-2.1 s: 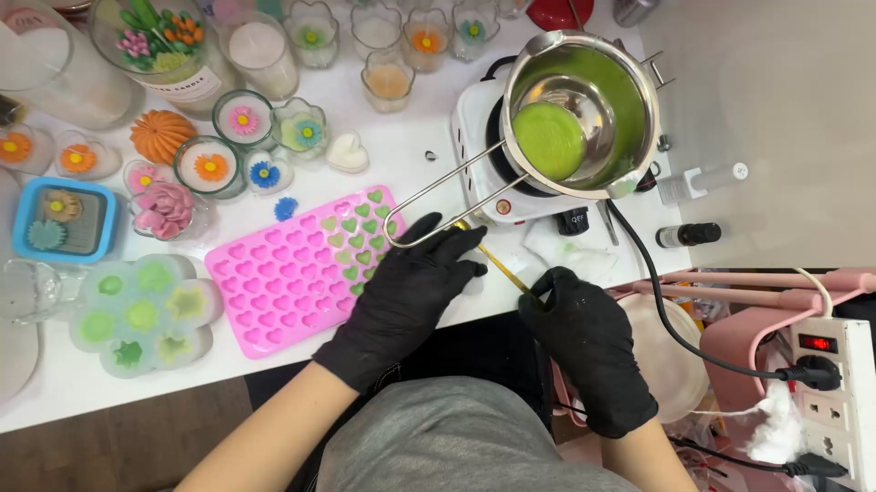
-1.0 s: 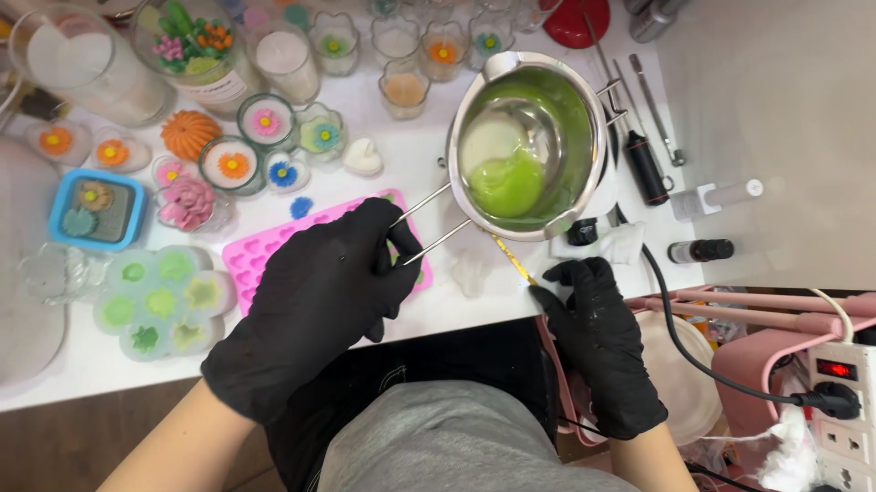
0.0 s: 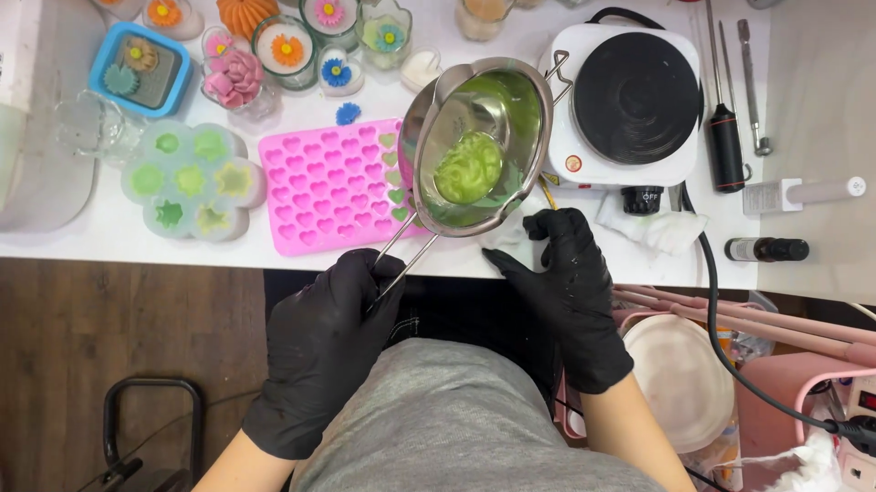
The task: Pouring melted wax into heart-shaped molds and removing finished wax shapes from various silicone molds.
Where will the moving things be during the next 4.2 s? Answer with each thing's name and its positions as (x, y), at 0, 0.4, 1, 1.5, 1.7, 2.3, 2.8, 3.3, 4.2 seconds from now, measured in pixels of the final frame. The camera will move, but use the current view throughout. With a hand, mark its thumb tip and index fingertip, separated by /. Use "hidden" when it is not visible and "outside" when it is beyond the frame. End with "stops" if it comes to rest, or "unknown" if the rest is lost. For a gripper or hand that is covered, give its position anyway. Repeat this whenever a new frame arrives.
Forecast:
steel melting pot with wire handle: (476, 148) (477, 163) (490, 172) (495, 170) (494, 170) (498, 169) (492, 168) (490, 168) (479, 163)

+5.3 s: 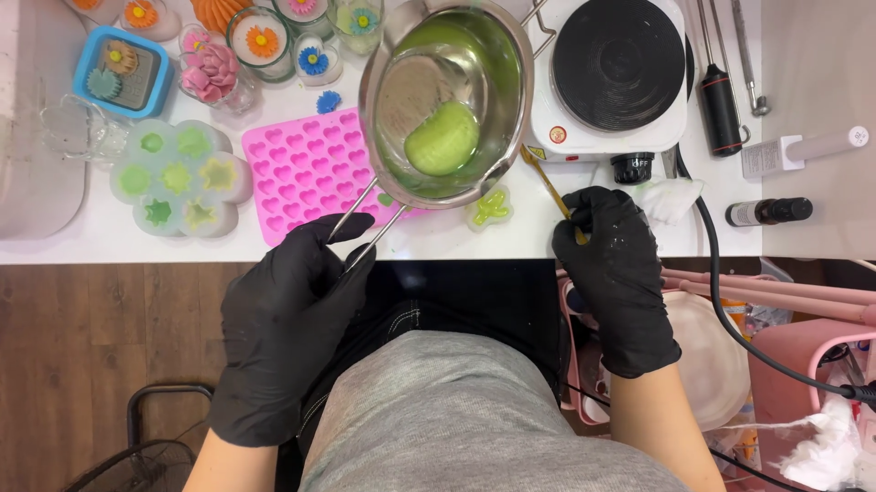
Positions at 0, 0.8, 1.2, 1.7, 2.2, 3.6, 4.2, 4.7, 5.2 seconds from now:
steel melting pot with wire handle: (446, 104) (453, 133) (348, 94) (244, 68) (302, 46) (297, 51) stops
thin gold spatula: (556, 195) (608, 226) (622, 163) (576, 164) (575, 160) (550, 162) stops
left hand: (367, 261)/(351, 218) (363, 282)/(350, 230) (263, 267)/(239, 213) (199, 243)/(167, 196) (241, 202)/(219, 157) (220, 191)/(199, 145) (226, 192)/(211, 150) stops
right hand: (562, 227)/(573, 207) (624, 266)/(621, 246) (642, 222)/(644, 180) (618, 227)/(606, 204) (646, 166)/(593, 155) (608, 151)/(564, 160) (593, 148)/(559, 156) (587, 146)/(551, 148) (587, 147)/(553, 156)

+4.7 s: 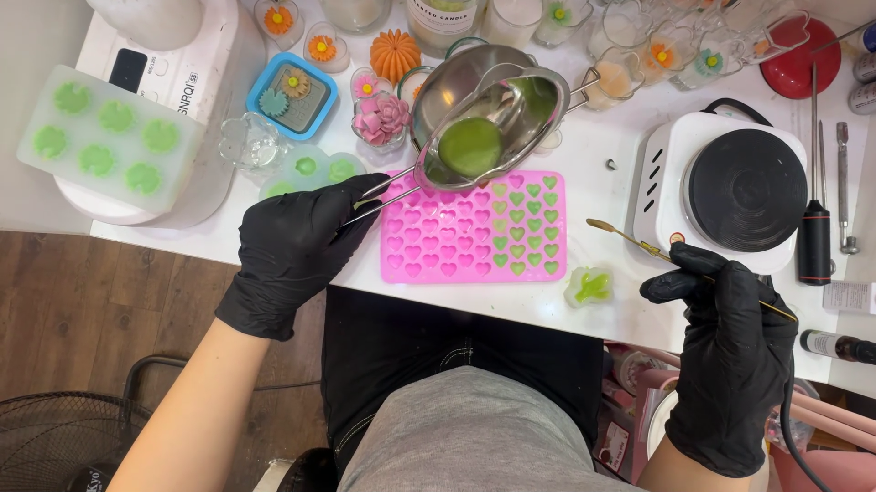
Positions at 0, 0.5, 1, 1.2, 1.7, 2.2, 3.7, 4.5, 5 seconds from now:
left hand: (374, 211)/(380, 174) (372, 210)/(379, 174) (371, 210)/(377, 174) (371, 210)/(377, 174) (371, 211)/(378, 174) (369, 207)/(372, 169) (374, 227)/(379, 192) stops
right hand: (734, 265)/(681, 251) (729, 265)/(679, 258) (727, 266)/(677, 258) (726, 268)/(676, 259) (724, 268)/(676, 262) (723, 270)/(675, 263) (720, 270)/(670, 261) stops

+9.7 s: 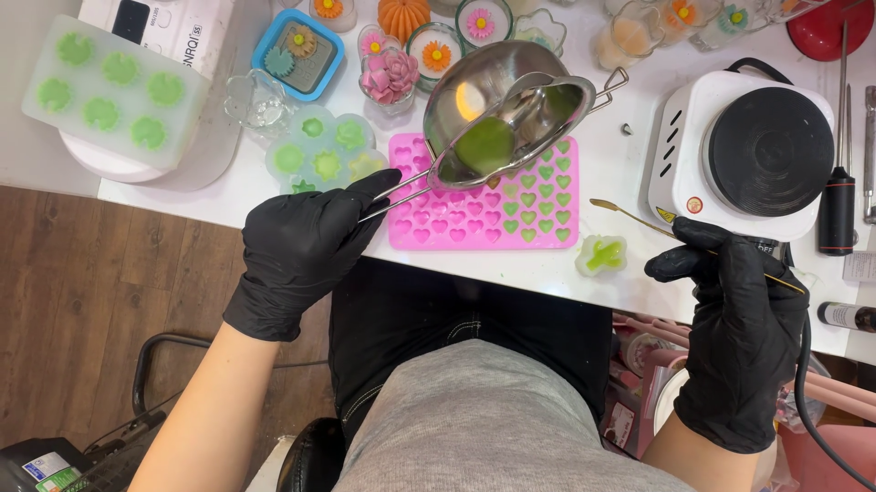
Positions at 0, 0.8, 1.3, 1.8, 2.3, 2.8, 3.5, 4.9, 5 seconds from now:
steel melting pot with wire handle: (506, 115) (499, 111) (500, 113) (506, 127) (507, 133) (509, 135) (511, 135) (476, 97) (475, 95)
thin gold spatula: (694, 245) (696, 245) (696, 244) (698, 245) (698, 246) (697, 247) (699, 248) (714, 242) (717, 243)
left hand: (382, 204)/(393, 165) (381, 204)/(387, 168) (381, 206)/(389, 169) (383, 217)/(390, 180) (382, 220)/(392, 183) (380, 222)/(394, 182) (376, 222)/(393, 182) (373, 214)/(371, 162) (374, 215)/(370, 161)
right hand: (738, 242)/(684, 239) (739, 245)/(686, 238) (740, 244)/(686, 237) (739, 243)/(688, 237) (741, 244)/(689, 240) (740, 244)/(688, 240) (741, 244)/(687, 241) (808, 258)/(719, 252) (824, 263)/(722, 255)

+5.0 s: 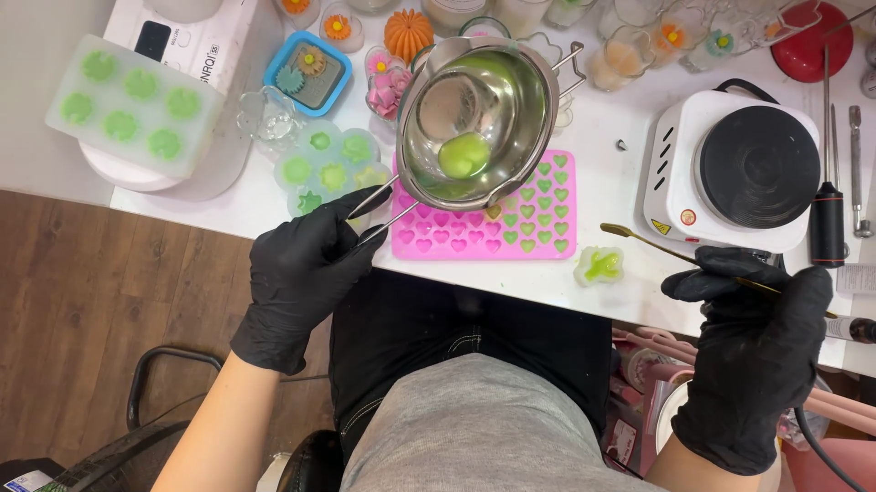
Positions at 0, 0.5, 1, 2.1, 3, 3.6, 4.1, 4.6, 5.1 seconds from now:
steel melting pot with wire handle: (478, 124) (505, 104) (530, 106) (538, 112) (547, 108) (551, 108) (549, 107) (528, 98) (531, 106)
left hand: (379, 236)/(377, 185) (407, 215)/(406, 167) (420, 200)/(429, 156) (424, 194)/(439, 151) (424, 191)/(444, 147) (425, 191)/(444, 146) (425, 190)/(442, 146) (420, 191)/(429, 144) (416, 200)/(425, 153)
right hand: (816, 290)/(718, 280) (780, 287)/(716, 272) (780, 282)/(707, 270) (779, 275)/(702, 267) (773, 269)/(703, 264) (766, 272)/(707, 262) (769, 272)/(710, 263) (752, 275)/(711, 257) (762, 273)/(706, 259)

